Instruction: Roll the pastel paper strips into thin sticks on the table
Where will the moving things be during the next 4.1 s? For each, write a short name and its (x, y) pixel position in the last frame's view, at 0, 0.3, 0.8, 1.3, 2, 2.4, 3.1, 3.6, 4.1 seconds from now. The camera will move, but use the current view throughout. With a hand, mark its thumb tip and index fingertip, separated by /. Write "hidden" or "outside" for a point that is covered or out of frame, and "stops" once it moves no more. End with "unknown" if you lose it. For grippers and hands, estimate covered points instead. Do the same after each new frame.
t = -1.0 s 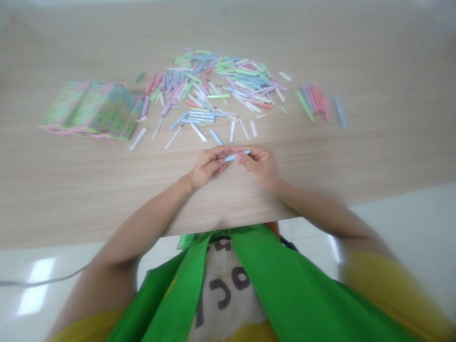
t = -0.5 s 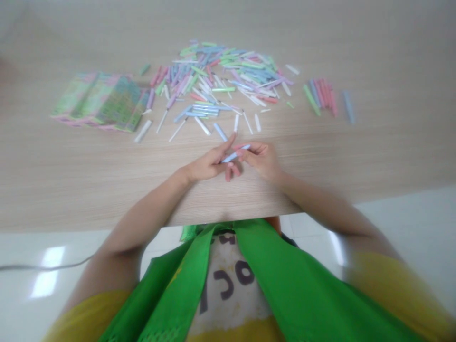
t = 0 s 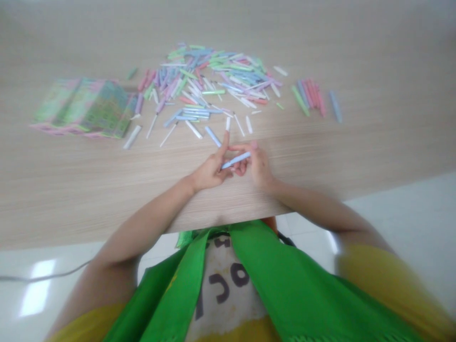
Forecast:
light blue pen: (236, 161) (236, 157) (232, 158) (214, 163) (203, 159) (217, 151) (221, 151) (222, 154) (226, 156)
left hand: (236, 172)/(228, 130) (239, 173)/(233, 127) (240, 174)/(237, 129) (214, 127)/(233, 146) (189, 131)/(200, 143) (199, 132)/(218, 145) (223, 150)/(238, 147) (223, 156)/(217, 136) unknown
right hand: (249, 142)/(233, 159) (236, 150)/(234, 161) (227, 160)/(231, 172) (214, 164)/(224, 155) (210, 166)/(213, 165) (224, 138)/(222, 155) (221, 161)/(222, 167) (224, 164)/(220, 171) (231, 147)/(223, 169)

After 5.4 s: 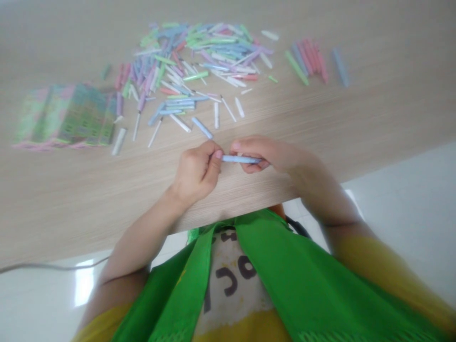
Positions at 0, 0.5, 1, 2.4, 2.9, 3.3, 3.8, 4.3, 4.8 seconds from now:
light blue pen: (237, 159) (230, 161) (226, 133) (240, 134) (242, 129) (244, 128) (250, 135) (246, 130) (245, 129)
left hand: (226, 154)/(225, 162) (228, 164)/(229, 158) (215, 136)/(219, 143) (226, 141)/(227, 149) (236, 147)/(234, 140) (229, 147)/(234, 148) (233, 151)/(237, 143) (228, 141)/(232, 135) (231, 143)/(234, 138)
right hand: (231, 146)/(245, 164) (216, 138)/(225, 164) (233, 105)/(226, 133) (226, 132)/(233, 140) unknown

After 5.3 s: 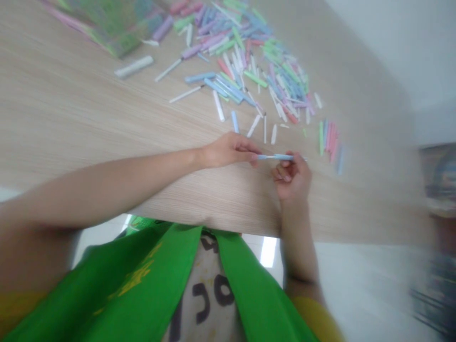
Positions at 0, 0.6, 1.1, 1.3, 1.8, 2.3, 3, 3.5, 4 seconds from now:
light blue pen: (277, 158) (281, 158) (276, 160) (273, 165) (277, 159) (271, 167) (272, 166) (268, 171) (246, 148)
left hand: (262, 162)/(263, 157) (261, 162)/(260, 161) (257, 173)/(259, 156) (255, 176)/(258, 156) (259, 180)/(257, 171) (255, 180)/(254, 158) (254, 183)/(252, 155) (252, 183)/(250, 171) (255, 148)/(249, 143)
right hand: (295, 148)/(287, 154) (298, 150)/(283, 152) (279, 154)/(271, 160) (270, 157)/(274, 171) (277, 156)/(264, 156) (257, 156)/(261, 171) (279, 151)/(265, 174) (277, 152)/(268, 165) (260, 164)/(249, 158)

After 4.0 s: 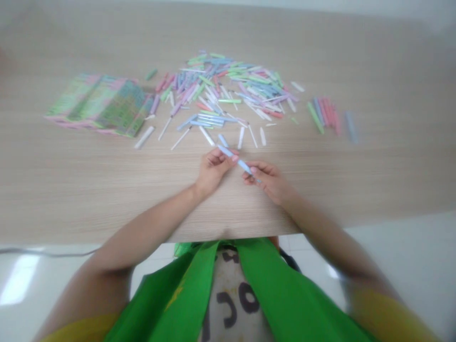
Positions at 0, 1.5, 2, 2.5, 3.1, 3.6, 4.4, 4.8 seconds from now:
light blue pen: (236, 160) (268, 162) (278, 162) (279, 160) (287, 158) (285, 155) (289, 143) (305, 140)
blue pen section with white refill: hidden (198, 137) (201, 141) (205, 142) (204, 146) (205, 148) (200, 144) (193, 135)
left hand: (240, 158)/(238, 155) (198, 127)/(196, 137) (203, 132)/(197, 143) (206, 137)/(201, 142) (209, 138)/(204, 142) (209, 138)/(205, 140) (205, 132)/(201, 140) (194, 127)/(195, 130)
right hand: (251, 169)/(245, 167) (270, 168)/(261, 161) (284, 164)/(269, 167) (298, 146)/(272, 169) (293, 142)/(280, 163) (287, 146)/(282, 151) (285, 142)/(281, 140) (305, 131)/(300, 145)

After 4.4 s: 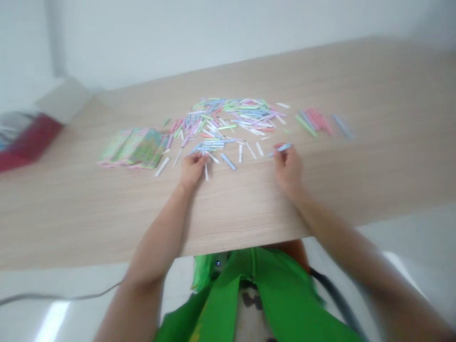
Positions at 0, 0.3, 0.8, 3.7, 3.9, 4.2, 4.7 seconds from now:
light blue pen: (281, 149) (296, 145) (275, 155) (227, 166) (241, 175) (243, 169) (273, 149)
blue pen section with white refill: (205, 165) (199, 158) (200, 156) hidden (200, 161) (194, 157) (201, 154)
left hand: (208, 155)/(206, 162) (199, 152)/(200, 155) (198, 154)/(198, 154) unknown
right hand: (276, 149)/(273, 149) (292, 137)/(293, 150) (277, 152)/(269, 148) (228, 172)/(234, 165) (236, 181)/(235, 173) (247, 173)/(241, 169) (276, 143)/(271, 165)

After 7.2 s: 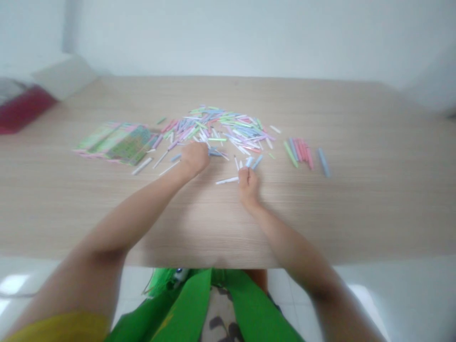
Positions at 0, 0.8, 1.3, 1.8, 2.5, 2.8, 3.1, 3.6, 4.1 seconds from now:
light blue pen: (249, 165) (246, 162) (251, 163) (235, 179) (241, 173) (240, 173) (236, 174) stops
left hand: (205, 156)/(205, 156) (232, 147)/(226, 143) (210, 142)/(208, 147) (155, 148)/(156, 148) (182, 151)/(187, 151) (182, 149)/(189, 148) (192, 152)/(197, 151) (196, 162)/(202, 161) (201, 163)/(202, 164)
right hand: (243, 166)/(241, 178) (242, 164)/(237, 172) (246, 164)/(240, 172) (229, 180)/(227, 180) (240, 167)/(236, 179) (238, 170)/(239, 180) (234, 171)/(236, 181) stops

